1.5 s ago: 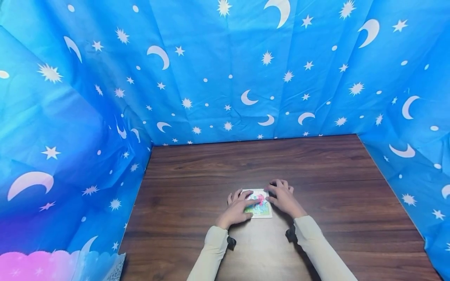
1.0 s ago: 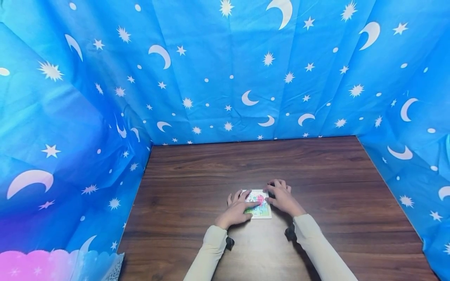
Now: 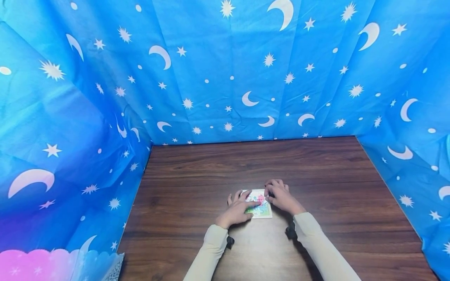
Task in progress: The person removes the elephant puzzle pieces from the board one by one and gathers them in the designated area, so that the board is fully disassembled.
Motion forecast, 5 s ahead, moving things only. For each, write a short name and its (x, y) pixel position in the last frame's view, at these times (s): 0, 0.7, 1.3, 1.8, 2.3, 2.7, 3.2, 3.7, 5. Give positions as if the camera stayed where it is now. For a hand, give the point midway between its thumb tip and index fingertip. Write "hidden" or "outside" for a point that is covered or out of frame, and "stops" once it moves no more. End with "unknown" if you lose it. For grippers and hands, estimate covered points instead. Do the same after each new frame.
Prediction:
white and pink corner puzzle piece: (262, 195) (262, 196) (272, 191) (289, 190) (299, 190) (298, 191) (299, 192) stops
white and light blue edge puzzle piece: (255, 195) (255, 195) (255, 195) (255, 195) (255, 195) (255, 195) (255, 195) (255, 195) (264, 195)
right hand: (268, 196) (269, 193) (278, 187) (294, 185) (304, 186) (303, 186) (278, 189) (263, 195) (274, 195)

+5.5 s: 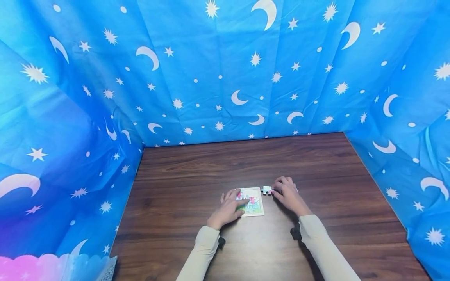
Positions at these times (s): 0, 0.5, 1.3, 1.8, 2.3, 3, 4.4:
white and light blue edge puzzle piece: (266, 190) (277, 190) stops
yellow and magenta corner puzzle piece: (240, 194) (240, 194) (240, 194) (240, 194) (240, 194) (238, 193) (262, 190)
right hand: (275, 191) (285, 190) (283, 186) (259, 190) (244, 196) (245, 195) (267, 191)

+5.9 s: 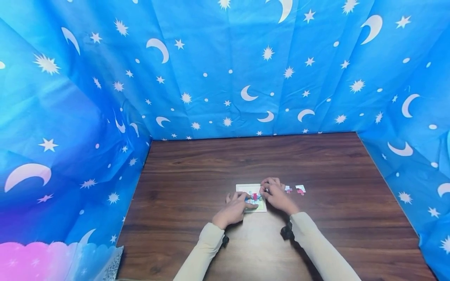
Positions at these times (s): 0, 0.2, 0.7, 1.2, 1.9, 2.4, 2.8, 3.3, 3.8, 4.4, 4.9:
pink and blue edge puzzle piece: (257, 197) (257, 194) (275, 195) (296, 201) (303, 202) stops
light blue multi-tab puzzle piece: (250, 197) (250, 197) (250, 197) (250, 197) (250, 197) (250, 197) (250, 197) (250, 197) (251, 198) (278, 199) (286, 200)
right hand: (264, 193) (265, 191) (283, 191) (304, 197) (310, 198) (299, 191) (274, 193) (256, 200) (258, 200) (285, 203) (293, 204)

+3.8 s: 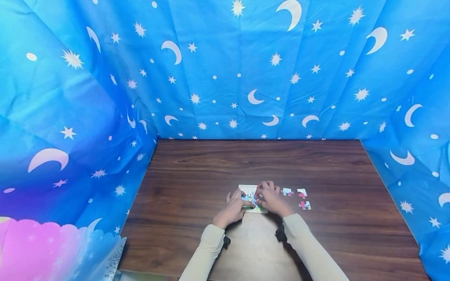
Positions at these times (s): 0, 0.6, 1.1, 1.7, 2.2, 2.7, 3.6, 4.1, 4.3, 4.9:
light blue multi-tab puzzle piece: (253, 198) (280, 201) (288, 202) hidden hidden (287, 204) stops
pale blue and green edge puzzle piece: hidden hidden hidden (247, 198) (247, 198) (248, 199) (253, 197) (270, 199) (272, 202) hidden
right hand: (259, 201) (287, 205) (295, 206) (281, 200) (262, 198) (252, 198) (261, 197) (278, 200) (280, 202) (266, 204)

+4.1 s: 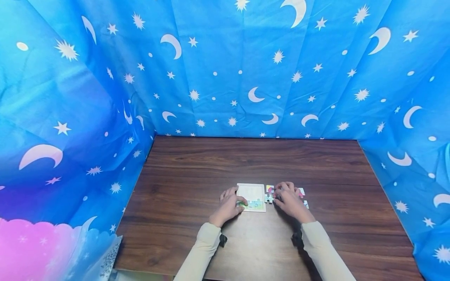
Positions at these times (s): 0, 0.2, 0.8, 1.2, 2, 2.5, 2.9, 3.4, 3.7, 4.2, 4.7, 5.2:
green and blue corner puzzle piece: (259, 205) (259, 205) (259, 205) (259, 205) (260, 203) (262, 203) (272, 204) (296, 212) (305, 216) stops
right hand: (276, 199) (279, 201) (265, 203) (264, 203) (264, 204) (269, 200) (281, 201) (304, 208) (312, 213) (312, 215) (298, 206) (276, 202)

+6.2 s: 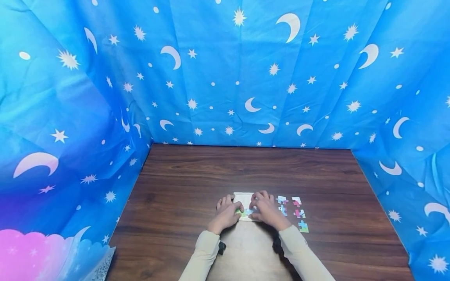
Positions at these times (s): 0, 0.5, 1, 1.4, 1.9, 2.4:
green and blue edge puzzle piece: (248, 212) (250, 211) (257, 213) (277, 215) (284, 223) (282, 225)
right hand: (252, 213) (254, 213) (264, 213) (285, 217) (291, 224) (283, 215)

